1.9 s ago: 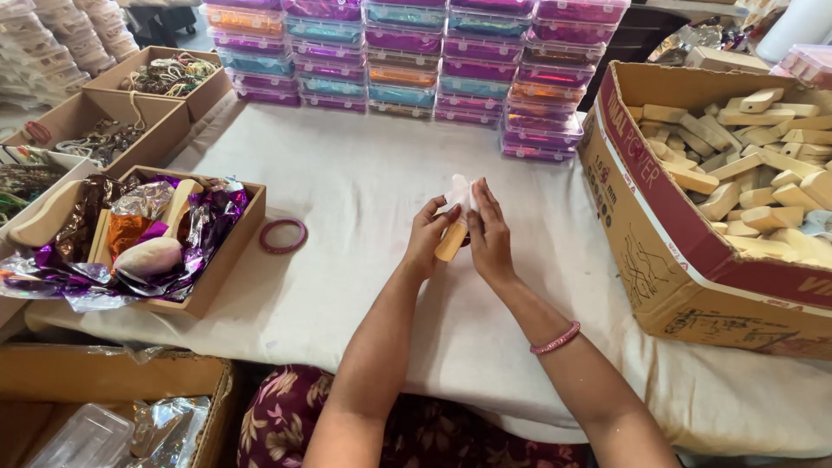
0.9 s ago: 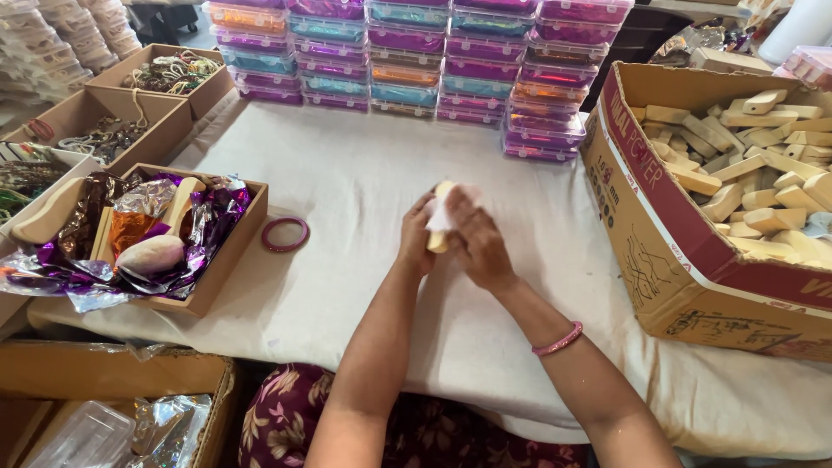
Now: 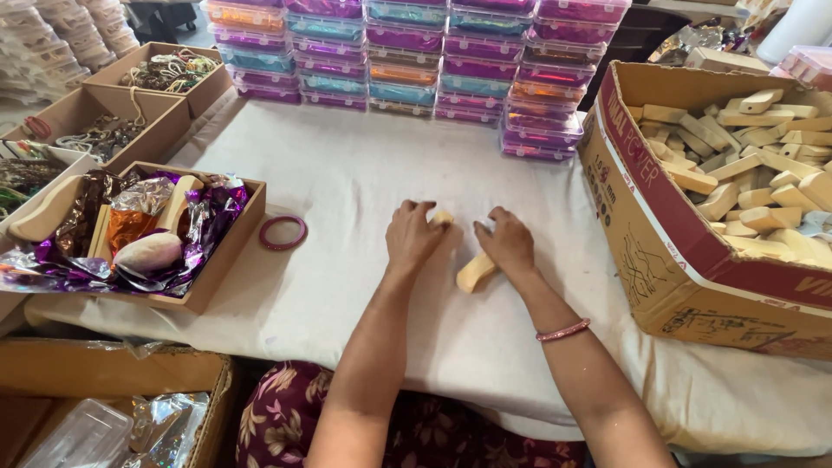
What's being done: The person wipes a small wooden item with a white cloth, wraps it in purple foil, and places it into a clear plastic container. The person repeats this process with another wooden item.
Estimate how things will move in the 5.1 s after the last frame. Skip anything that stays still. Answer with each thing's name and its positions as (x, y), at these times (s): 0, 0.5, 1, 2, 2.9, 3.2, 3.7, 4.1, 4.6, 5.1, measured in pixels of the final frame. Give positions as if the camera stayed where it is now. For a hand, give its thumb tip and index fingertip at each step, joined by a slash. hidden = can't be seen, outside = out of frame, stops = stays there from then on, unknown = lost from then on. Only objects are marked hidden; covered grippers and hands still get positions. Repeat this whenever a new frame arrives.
light wooden handle piece: (441, 221) (439, 220) (457, 236) (438, 231) (440, 225) (441, 224) (449, 223) (455, 223) (446, 225) (445, 225)
light wooden handle piece: (477, 270) (477, 270) (467, 252) (439, 241) (444, 236) (445, 235) (454, 234) (461, 233) (448, 235) (447, 235)
small white cloth: (484, 201) (486, 211) (488, 221) (462, 223) (470, 218) (467, 218) (462, 212) (475, 203) (466, 216) hidden
left hand: (445, 225)/(432, 204) (445, 217)/(430, 202) (477, 230)/(462, 214) (449, 257)/(449, 208) (447, 237)/(431, 188) (453, 247)/(427, 185) (434, 237)/(427, 183) (455, 248)/(438, 189) stops
right hand: (478, 224)/(491, 217) (457, 248)/(488, 228) (482, 213)/(488, 209) (459, 243)/(449, 219) (431, 246)/(436, 219) (451, 228)/(465, 201) (432, 239)/(439, 209) (480, 207)/(478, 196) (452, 224)/(472, 201) (456, 227)/(466, 211)

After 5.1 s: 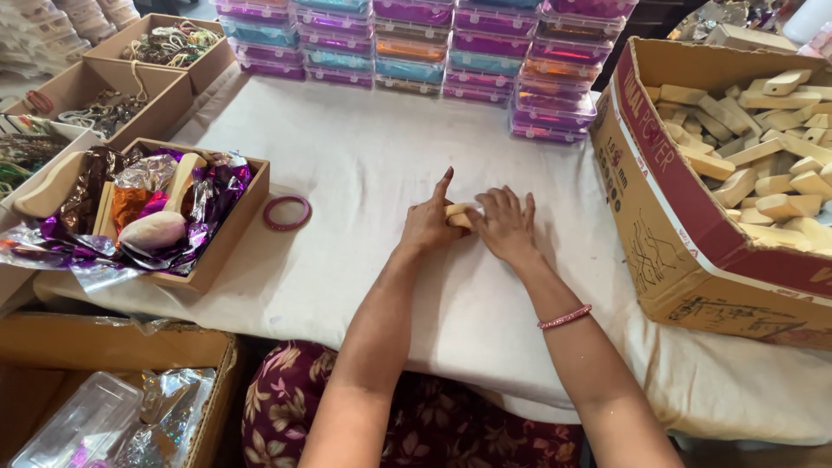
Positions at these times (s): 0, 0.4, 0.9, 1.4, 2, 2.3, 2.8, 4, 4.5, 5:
light wooden handle piece: (458, 211) (494, 205) (477, 202) (461, 198) (476, 215) (462, 180) (470, 219) (455, 194) (469, 223) (456, 204)
light wooden handle piece: (460, 221) (500, 215) (480, 214) (459, 213) (479, 225) (477, 182) (479, 230) hidden (478, 232) hidden
small white cloth: hidden hidden hidden hidden (488, 207) (501, 166) (492, 186) hidden (488, 192) (478, 186)
left hand: (467, 235)/(447, 168) (452, 218)/(447, 168) (456, 228)/(447, 167) (416, 195)/(361, 174) (482, 235)/(479, 195) (465, 181)/(461, 175) (471, 193)/(492, 195) (461, 181)/(435, 156) (472, 203)/(487, 178) (474, 188)/(485, 174)
right hand: (469, 213)/(480, 196) (442, 229)/(451, 196) (450, 222)/(464, 189) (464, 212)/(485, 184) (492, 204)/(487, 198) (501, 188)/(498, 169) (484, 204)/(504, 161) (475, 202)/(473, 190) (482, 203)/(502, 158) (458, 218)/(464, 179)

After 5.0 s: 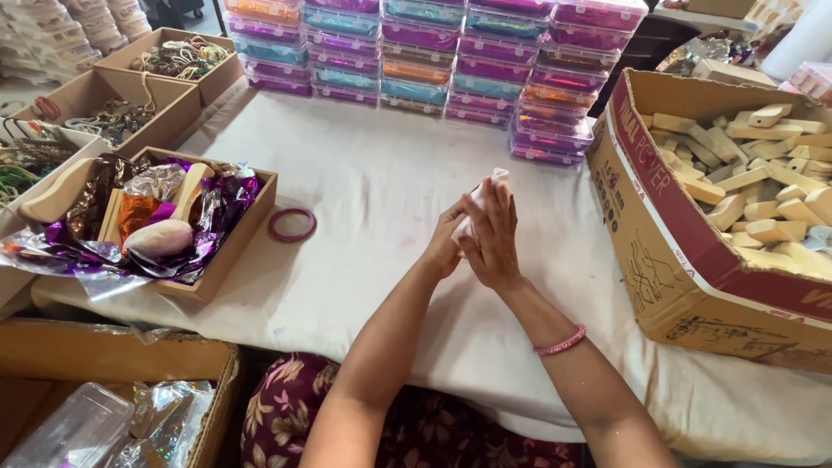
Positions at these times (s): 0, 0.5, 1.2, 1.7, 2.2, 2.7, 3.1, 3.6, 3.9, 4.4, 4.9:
light wooden handle piece: (458, 219) (445, 200) (473, 211) (491, 218) (479, 221) (479, 188) (503, 228) (469, 228) (452, 212) (487, 249) (443, 199)
light wooden handle piece: hidden hidden hidden hidden (482, 234) (491, 195) (507, 237) (471, 235) (467, 226) (462, 211) (456, 199)
small white cloth: (481, 203) hidden hidden (462, 248) (511, 218) (451, 199) (515, 214) (514, 210) (513, 207) (511, 202) (465, 212)
left hand: (476, 204)/(487, 192) (445, 196)/(430, 173) (457, 239)/(446, 212) (453, 239)/(438, 188) (473, 249)/(461, 197) (451, 206)/(470, 201) (501, 239)/(502, 217) (479, 245)/(458, 181) (457, 194)/(430, 182) (493, 224)/(504, 216) (429, 196)/(444, 188)
right hand: (460, 232)/(467, 195) (453, 222)/(456, 200) (461, 235)/(459, 208) (459, 238)/(454, 214) (518, 211)/(516, 202) (449, 247)/(451, 209) (527, 197)/(517, 201) (480, 222)/(478, 214) (470, 220)/(467, 203) (515, 209)/(526, 182) (440, 272)/(434, 235)

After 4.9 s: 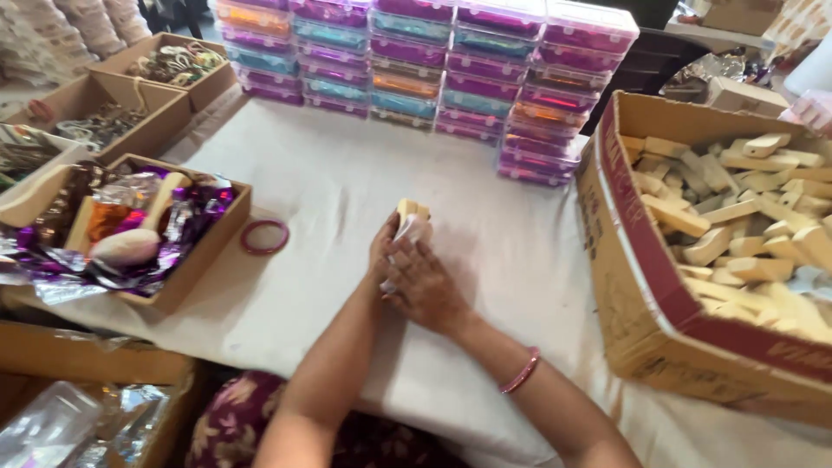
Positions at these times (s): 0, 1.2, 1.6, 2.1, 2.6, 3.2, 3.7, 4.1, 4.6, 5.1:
light wooden handle piece: (407, 216) (428, 258) (406, 258) (374, 259) (374, 259) (374, 259) (374, 259) (374, 259) (374, 259) (432, 241)
light wooden handle piece: (421, 216) hidden hidden (382, 270) (382, 270) (382, 270) (382, 270) (382, 270) (382, 270) (440, 242)
small white cloth: (408, 237) (426, 249) (457, 265) (468, 273) stops
purple and silver foil sheet: hidden hidden hidden hidden hidden (141, 215) (240, 197) (373, 221) (352, 180) (350, 203)
left hand: (395, 211)/(411, 203) (429, 232)/(443, 226) (436, 263)/(435, 235) (86, 230)/(93, 215) (116, 261)/(101, 230) (123, 251)/(107, 228) (101, 233)/(79, 222) (345, 252)/(330, 185) (335, 205)/(337, 192) (368, 243)/(381, 223)
right hand: (387, 294)/(381, 257) (422, 239)/(435, 206) (457, 251)/(465, 228) (358, 256)/(354, 241) (147, 199)/(114, 195) (183, 223)/(169, 222) (315, 189)/(310, 183) (431, 232)/(427, 228) (421, 242)/(436, 217) (433, 260)/(455, 244)

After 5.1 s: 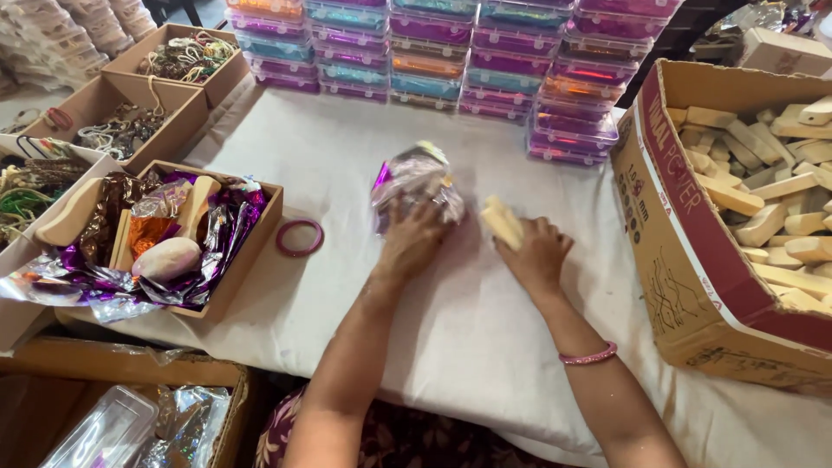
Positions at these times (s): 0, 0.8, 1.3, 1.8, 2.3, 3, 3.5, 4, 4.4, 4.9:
light wooden handle piece: (499, 224) (481, 247) (473, 250) (473, 250) (467, 249) (464, 246) (463, 242) (466, 242) (475, 233) (476, 234)
light wooden handle piece: (508, 224) (474, 252) (472, 237) (469, 236) (470, 237) (466, 234) (466, 231) (469, 231) hidden hidden
purple and silver foil sheet: (416, 190) (481, 228) (481, 232) (463, 225) (463, 225) (463, 225) (465, 218) stops
left hand: (435, 229)/(446, 208) (463, 254)/(459, 205) (455, 287)/(450, 210) (449, 288)/(431, 202) (450, 265)/(451, 219) (444, 259)/(454, 226) (449, 254)/(455, 223) (447, 256)/(451, 233) (449, 241)/(453, 224) (457, 237)/(455, 225)
right hand: (497, 242)/(518, 225) (481, 259)/(486, 241) (481, 265)/(483, 231) (479, 266)/(480, 240) (477, 254)/(482, 216) (480, 270)/(482, 264) (477, 263)/(479, 253) (472, 271)/(481, 244) (492, 246)/(500, 246) (492, 244)/(501, 245)

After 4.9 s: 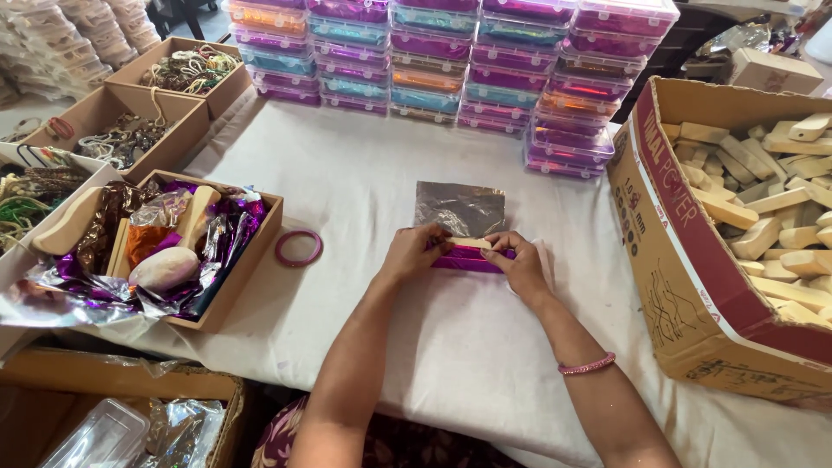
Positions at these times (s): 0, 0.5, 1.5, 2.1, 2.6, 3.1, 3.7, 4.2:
purple and silver foil sheet: (460, 227) (461, 229) (459, 233) (460, 237) (459, 237) (460, 233) (459, 246) (471, 248)
left hand: (449, 246)/(447, 235) (450, 245)/(446, 236) (453, 247)/(450, 241) (453, 245)/(446, 241) (457, 248)/(451, 243) (454, 245)/(450, 239) (452, 240)/(453, 236) (464, 260)/(463, 237)
right hand: (484, 253)/(493, 255) (484, 254)/(492, 256) (480, 258)/(488, 259) (483, 256)/(489, 257) (480, 255)/(487, 257) (462, 272)/(463, 250) (468, 259)/(463, 244) (471, 249)/(466, 245)

